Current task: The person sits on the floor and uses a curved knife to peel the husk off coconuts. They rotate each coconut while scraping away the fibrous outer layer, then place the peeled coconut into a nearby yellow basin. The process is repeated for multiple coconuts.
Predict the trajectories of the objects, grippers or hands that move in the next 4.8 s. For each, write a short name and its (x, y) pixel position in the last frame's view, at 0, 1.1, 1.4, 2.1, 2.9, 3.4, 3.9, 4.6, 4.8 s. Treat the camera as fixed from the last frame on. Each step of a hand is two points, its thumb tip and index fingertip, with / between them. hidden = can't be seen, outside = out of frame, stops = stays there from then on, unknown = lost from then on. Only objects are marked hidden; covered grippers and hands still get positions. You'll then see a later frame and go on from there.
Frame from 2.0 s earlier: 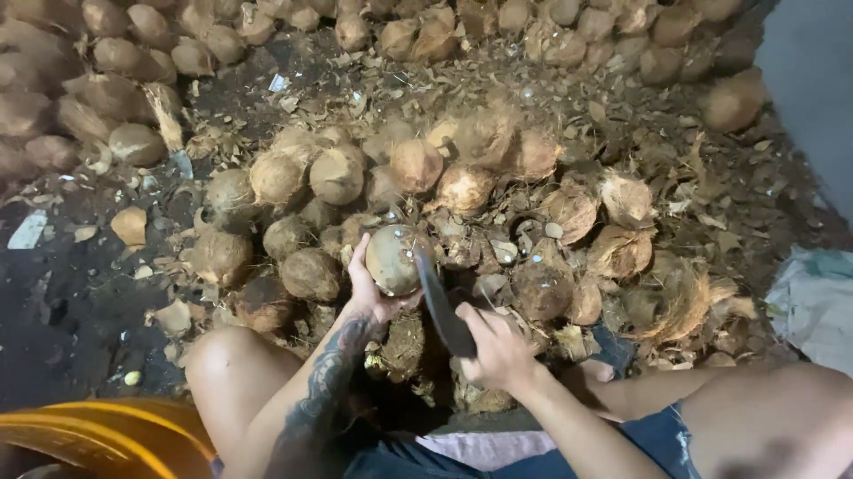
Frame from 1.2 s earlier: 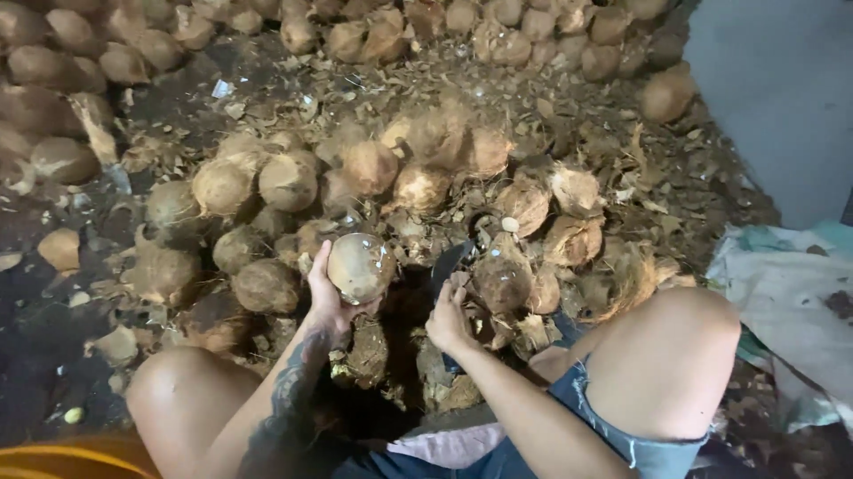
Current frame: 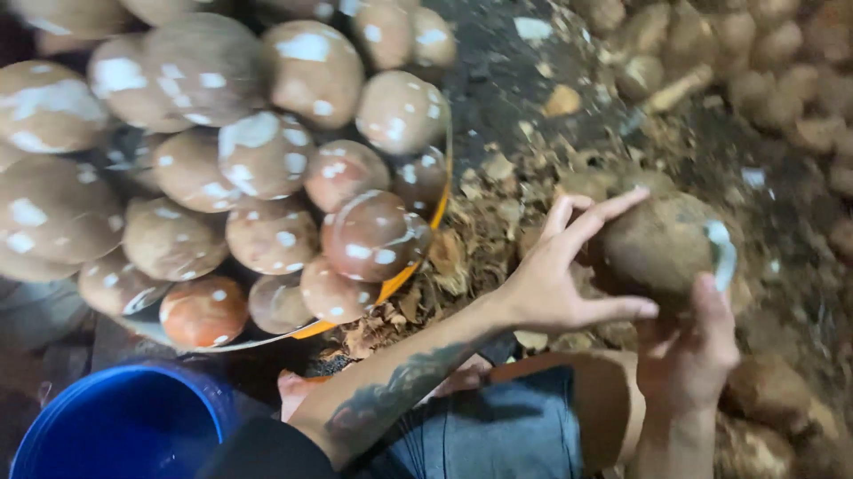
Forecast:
smooth peeled coconut with white patch: (664, 250) (243, 232) (302, 221) (411, 112) (492, 226) (489, 260) (498, 246) stops
tan fibrous coconut: (550, 245) (550, 245) (550, 245) (550, 245) (550, 245) (550, 245) (550, 245) (552, 248) (581, 244)
dark brown round coconut: (584, 269) (584, 269) (584, 269) (584, 269) (584, 269) (584, 269) (584, 269) (590, 276) (619, 283)
left hand: (644, 313)/(641, 195) (270, 301)/(141, 205) (286, 296)/(208, 174) (402, 282)/(352, 186) (462, 314)/(457, 294) (455, 303)/(433, 276) (552, 272)/(551, 215) (547, 277)/(562, 235) (570, 274)/(591, 227)
right hand: (705, 277)/(699, 226) (310, 282)/(343, 182) (286, 307)/(320, 171) (385, 182)/(423, 43) (482, 247)/(505, 203) (491, 281)/(493, 239) (620, 242)/(622, 235) (554, 292)/(583, 263) (575, 291)/(614, 268)

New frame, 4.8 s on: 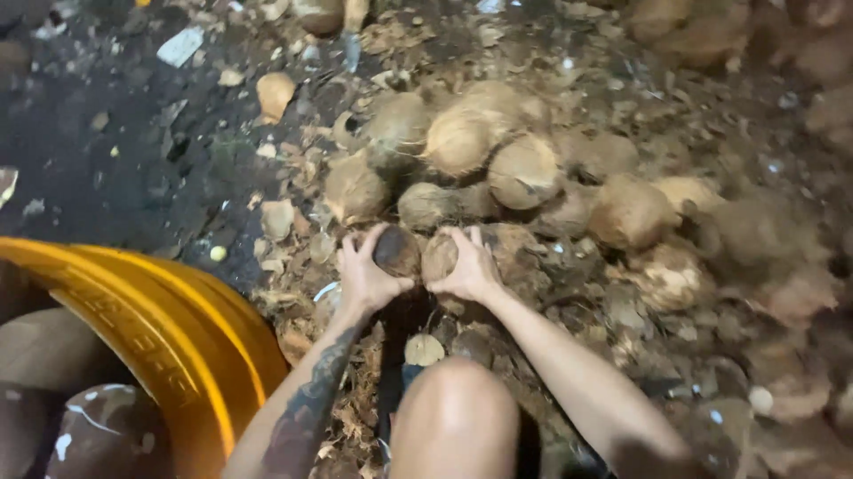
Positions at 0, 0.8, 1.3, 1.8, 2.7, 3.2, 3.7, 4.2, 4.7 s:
tan fibrous coconut: (391, 254) (657, 338) (683, 431) outside outside (629, 477) outside outside outside
dark brown round coconut: (449, 262) (710, 376) (750, 392) stops
left hand: (410, 286)/(385, 228) (683, 349)/(646, 288) (690, 419)/(684, 385) outside/(657, 417) outside outside/(595, 384) outside/(661, 403) outside outside/(711, 450)
right hand: (431, 293)/(441, 236) (691, 403)/(711, 345) outside/(780, 429) outside/(741, 474) (738, 454)/(705, 438) outside (763, 472)/(734, 431) (691, 467)/(689, 473) outside

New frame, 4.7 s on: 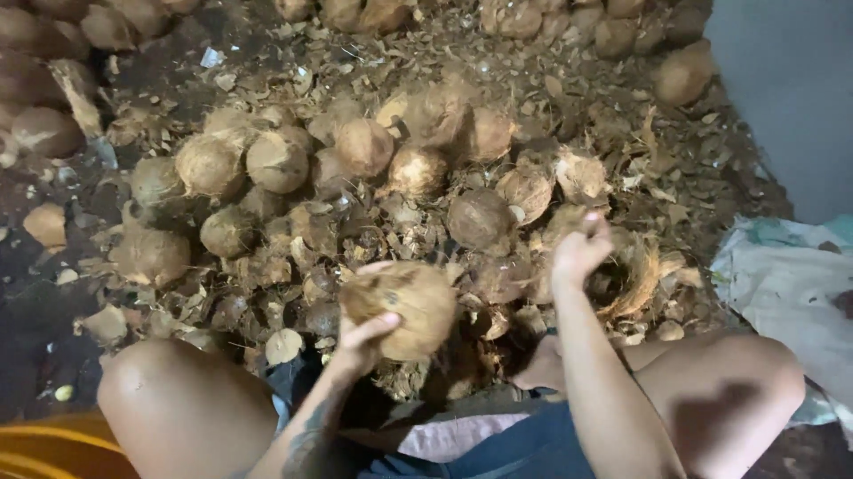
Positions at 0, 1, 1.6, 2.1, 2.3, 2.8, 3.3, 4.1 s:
tan fibrous coconut: (404, 311) (409, 309) (397, 290) (405, 307) (405, 295) (389, 298) (399, 296) (408, 310)
left hand: (409, 308)/(394, 259) (407, 309)/(397, 272) (353, 257)/(382, 255) (383, 289)/(391, 254) (375, 287)/(387, 252) (374, 281)/(374, 246) (395, 291)/(381, 252) (421, 329)/(397, 265)
right hand: (573, 226)/(579, 218) (472, 248)/(455, 262) (643, 197)/(630, 196) (436, 272)/(443, 277) (469, 254)/(470, 252) (406, 300)/(410, 276) (415, 280)/(417, 288) (409, 286)/(410, 276)

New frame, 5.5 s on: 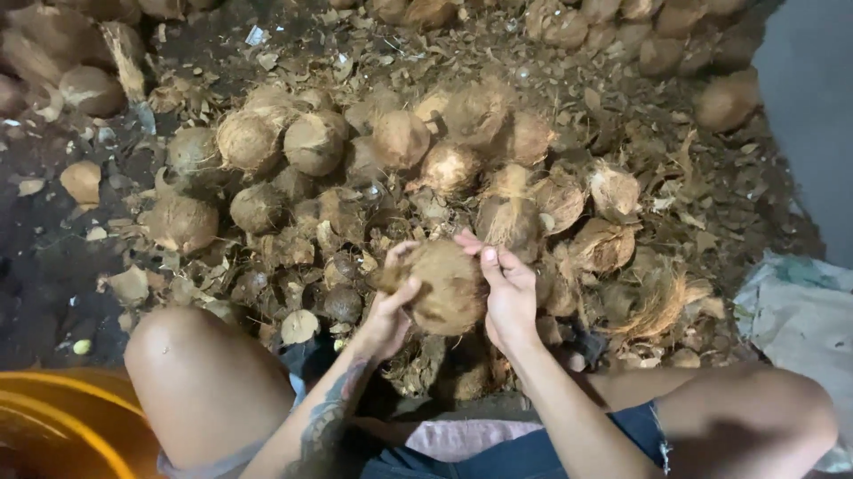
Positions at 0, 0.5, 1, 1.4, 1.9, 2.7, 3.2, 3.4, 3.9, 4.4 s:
tan fibrous coconut: (443, 287) (424, 292) (394, 279) (408, 286) (403, 282) (410, 279) (395, 277) (396, 274) (398, 285) (385, 272)
left hand: (415, 270)/(418, 241) (385, 264)/(405, 246) (352, 261)/(366, 245) (366, 264)/(395, 254) (358, 264)/(390, 250) (375, 261)/(381, 246) (351, 261)/(374, 254) (349, 259)/(379, 253) (355, 270)/(383, 259) (338, 262)/(368, 252)
right hand: (487, 247)/(464, 256) (582, 223)/(568, 225) (485, 260)/(480, 243) (449, 260)/(451, 268) (449, 264)/(454, 250) (466, 271)/(462, 248) (509, 253)/(515, 256) (459, 269)/(458, 270) (449, 297)/(444, 271) (532, 245)/(542, 221)

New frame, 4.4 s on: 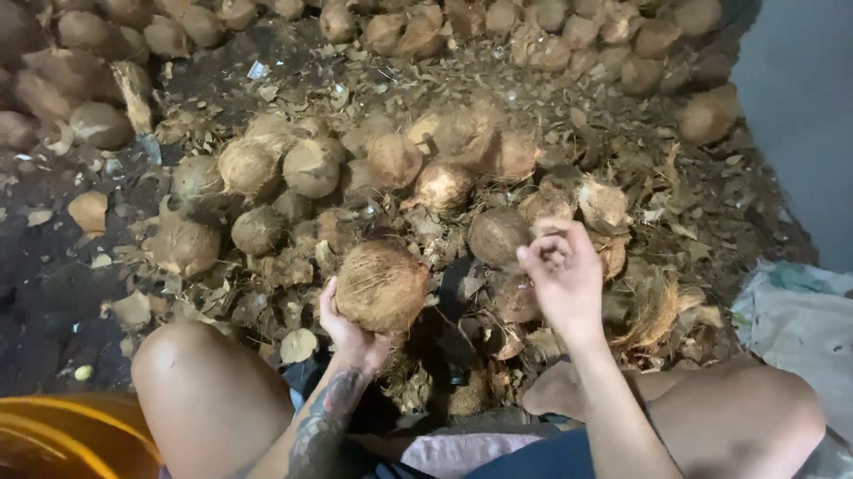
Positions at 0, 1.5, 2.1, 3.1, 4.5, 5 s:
tan fibrous coconut: (381, 286) (402, 298) (404, 299) (410, 305) (424, 332) (422, 333)
left hand: (336, 276)/(365, 267) (360, 276)/(388, 272) (364, 276)/(389, 273) (377, 284)/(385, 270) (412, 326)/(425, 281) (400, 329)/(426, 280)
right hand: (520, 255)/(528, 232) (577, 232)/(587, 234) (434, 287)/(438, 293) (481, 273)/(483, 280) (463, 289)/(472, 295) (451, 280)/(455, 290)

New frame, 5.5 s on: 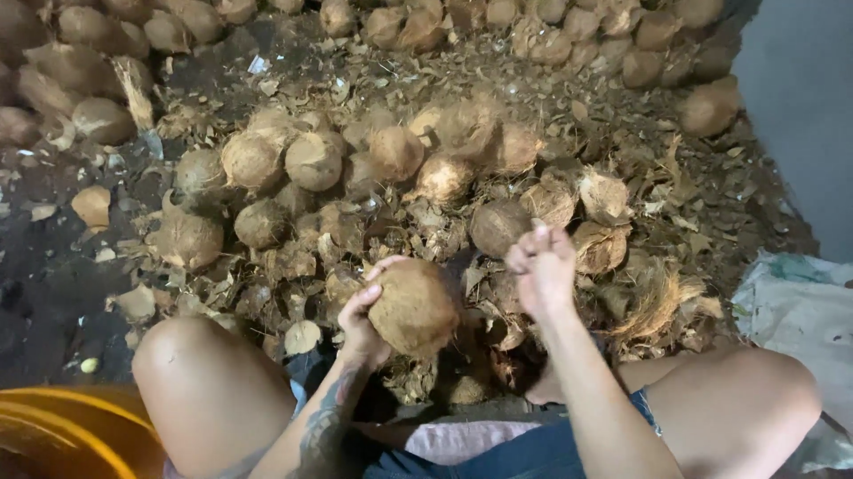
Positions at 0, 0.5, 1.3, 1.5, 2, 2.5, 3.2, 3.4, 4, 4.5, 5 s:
tan fibrous coconut: (412, 307) (415, 291) (447, 324) (448, 329) (445, 326) (440, 347) (433, 314) (433, 322) (402, 296) (413, 280) (404, 284)
tuft of coconut husk fiber: hidden (370, 270) (458, 274) (464, 274) (469, 254) (603, 205) (514, 243) (486, 252) hidden hidden hidden
left hand: (378, 288)/(407, 252) (407, 275)/(386, 247) (452, 352)/(442, 281) (457, 362)/(448, 286) (452, 342)/(438, 273) (428, 358)/(463, 291) (431, 307)/(426, 271) (424, 326)/(435, 268) (353, 283)/(403, 251) (378, 255)/(395, 242) (370, 252)/(398, 245)
right hand: (540, 230)/(535, 240) (433, 280)/(442, 259) (445, 275)/(440, 266) (465, 262)/(455, 264) (449, 267)/(447, 275) (584, 202)/(583, 205) (487, 280)/(478, 272) (470, 272)/(469, 266) (498, 304)/(498, 295) (456, 265)/(440, 247) (505, 267)/(500, 263)

